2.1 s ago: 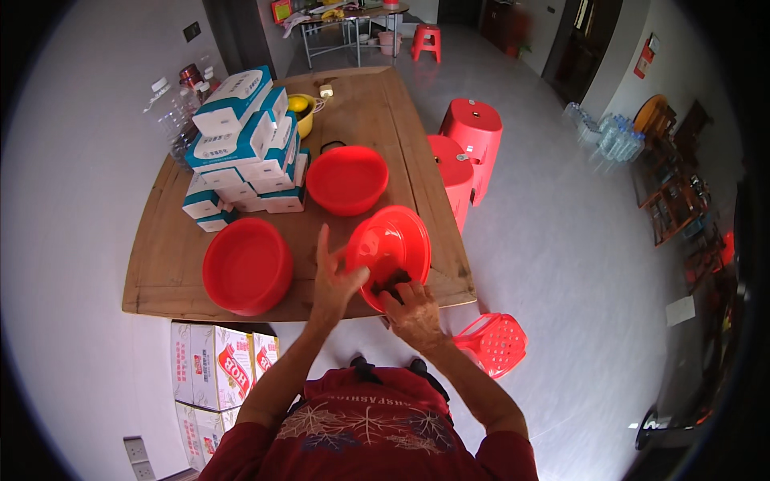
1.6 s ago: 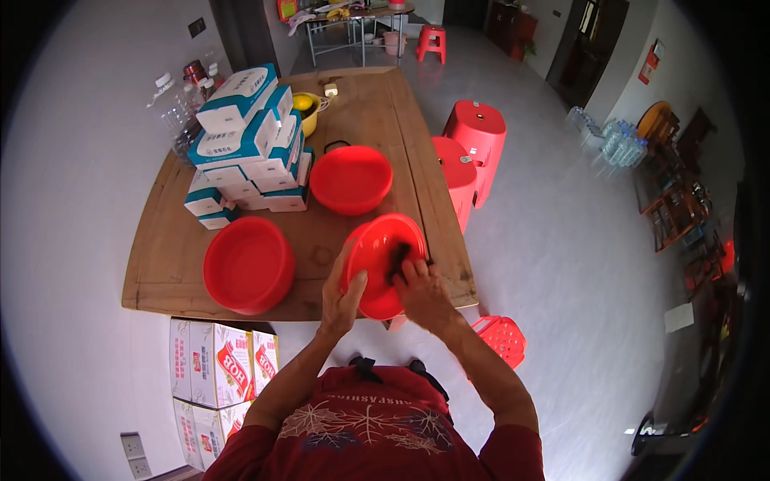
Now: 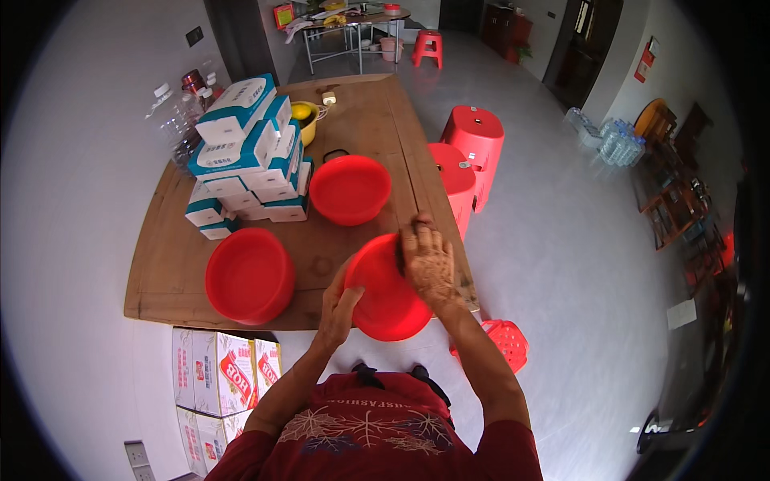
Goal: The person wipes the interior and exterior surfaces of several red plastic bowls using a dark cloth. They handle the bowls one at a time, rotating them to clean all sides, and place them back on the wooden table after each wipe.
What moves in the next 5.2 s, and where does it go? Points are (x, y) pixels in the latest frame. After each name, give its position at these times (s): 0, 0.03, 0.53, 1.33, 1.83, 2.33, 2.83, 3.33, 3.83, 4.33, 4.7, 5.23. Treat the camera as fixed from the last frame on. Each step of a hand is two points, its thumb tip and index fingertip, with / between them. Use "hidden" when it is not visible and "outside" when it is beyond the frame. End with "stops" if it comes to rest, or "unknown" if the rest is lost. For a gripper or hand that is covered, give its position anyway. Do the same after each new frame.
red plastic bowl: (389, 287) (386, 286) (398, 303) (400, 292) (383, 266) (390, 266) (391, 266) (391, 267) (388, 270) (276, 245) (223, 270) (248, 273)
dark cloth: (411, 240) (415, 250) (366, 246) (432, 247) (416, 229) (369, 294) (388, 236) (366, 259) (377, 292) (384, 294) (422, 268) (428, 264)
left hand: (360, 288)/(363, 257) (359, 288)/(362, 257) (365, 292)/(375, 260) (371, 302)/(369, 254) (350, 275)/(345, 234) (350, 266)/(349, 238) (344, 271)/(346, 246) (347, 265)/(350, 239) (357, 279)/(354, 247) (235, 277)/(225, 253) (186, 281)/(193, 271) (203, 283)/(185, 267)
right hand: (408, 255)/(408, 228) (412, 260)/(415, 233) (381, 272)/(365, 245) (424, 255)/(425, 236) (420, 230)/(426, 199) (377, 310)/(374, 271) (388, 248)/(406, 219) (371, 275)/(365, 250) (383, 307)/(381, 286) (396, 317)/(382, 293) (425, 284)/(418, 260) (426, 277)/(428, 253)

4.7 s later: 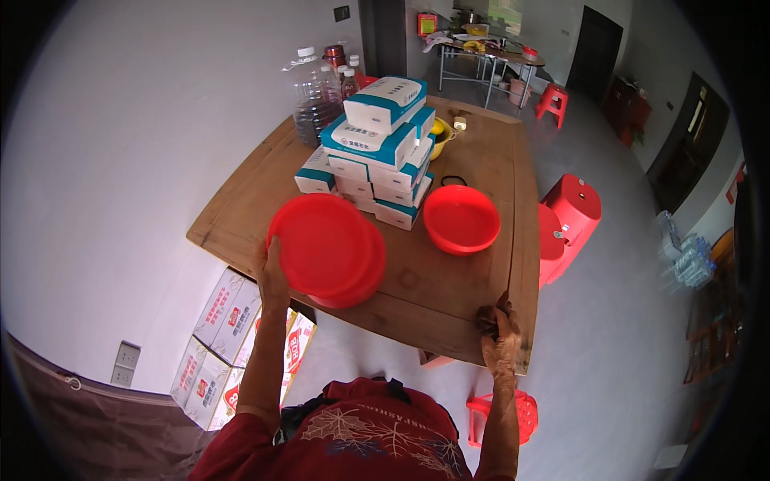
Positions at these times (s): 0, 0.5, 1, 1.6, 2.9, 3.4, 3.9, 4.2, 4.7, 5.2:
red plastic bowl: (319, 244) (339, 257) stops
red plastic bowl: (461, 218) (461, 218) (461, 218) (455, 212) (476, 290) (467, 313) (471, 300) (453, 331) (434, 318) (436, 310)
dark cloth: (493, 317) (499, 316) (499, 315) (495, 313) (520, 319) (489, 297) (455, 319) (480, 285) (450, 297) (483, 298)
left hand: (275, 237)/(284, 231) (289, 245)/(277, 223) (457, 253)/(461, 239) (463, 246)/(459, 246) (458, 307)/(461, 303) (449, 331)/(459, 331) (455, 347)/(468, 326) (434, 357)/(445, 351) (416, 320)/(434, 311) (404, 295)/(428, 289)
right hand: (489, 333)/(493, 309) (492, 326)/(504, 305) (487, 328)/(503, 305) (485, 325)/(501, 306) (507, 331)/(526, 310) (481, 315)/(495, 280) (453, 333)/(463, 303) (474, 308)/(477, 277) (442, 321)/(447, 293) (472, 320)/(482, 289)

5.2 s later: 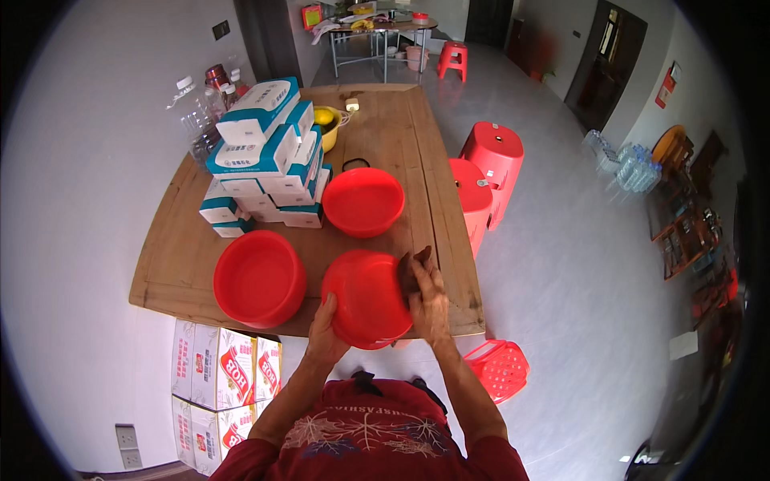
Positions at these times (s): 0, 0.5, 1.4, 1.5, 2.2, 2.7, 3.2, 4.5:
red plastic bowl: (367, 298) (380, 301) (413, 311) (417, 308) (396, 290) (403, 305) (395, 306) (398, 296)
dark cloth: (411, 272) (414, 264) (438, 257) (457, 265) (428, 319) (382, 320) (412, 300) (436, 279)
left hand: (330, 294)/(354, 280) (345, 293)/(366, 278) (383, 320)/(398, 315) (381, 310)/(390, 298) (364, 316)/(363, 265) (368, 312)/(371, 272) (365, 315)/(367, 274) (371, 308)/(371, 267)
right hand: (409, 296)/(407, 263) (410, 288)/(408, 255) (444, 280)/(435, 253) (454, 282)/(449, 254) (430, 334)/(419, 305) (384, 341)/(379, 313) (408, 319)/(410, 308) (433, 294)/(439, 277)

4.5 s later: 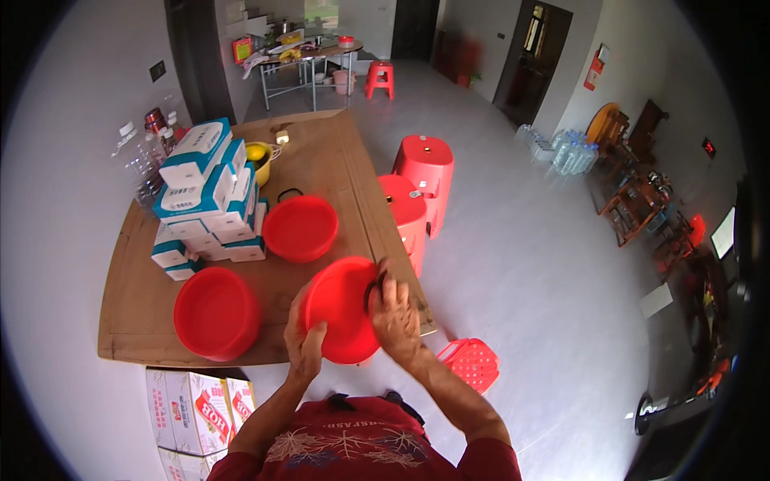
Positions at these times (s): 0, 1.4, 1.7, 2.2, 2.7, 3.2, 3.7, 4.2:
red plastic bowl: (344, 309) (364, 319) (376, 323) (364, 310) (360, 318) (252, 277) (207, 309) (229, 309)
dark cloth: (379, 289) (388, 299) (349, 335) (371, 335) (369, 256) (385, 313) (366, 291) (366, 296)
left hand: (321, 325)/(315, 287) (334, 328)/(333, 291) (344, 329)/(344, 298) (338, 315)/(333, 284) (334, 321)/(331, 285) (214, 316)/(197, 291) (181, 327)/(166, 310) (214, 340)/(206, 313)
right hand: (378, 304)/(381, 287) (381, 316)/(379, 291) (346, 354)/(342, 324) (374, 355)/(365, 332) (378, 279)/(371, 243) (387, 318)/(381, 299) (367, 300)/(364, 276) (353, 250)/(365, 229)

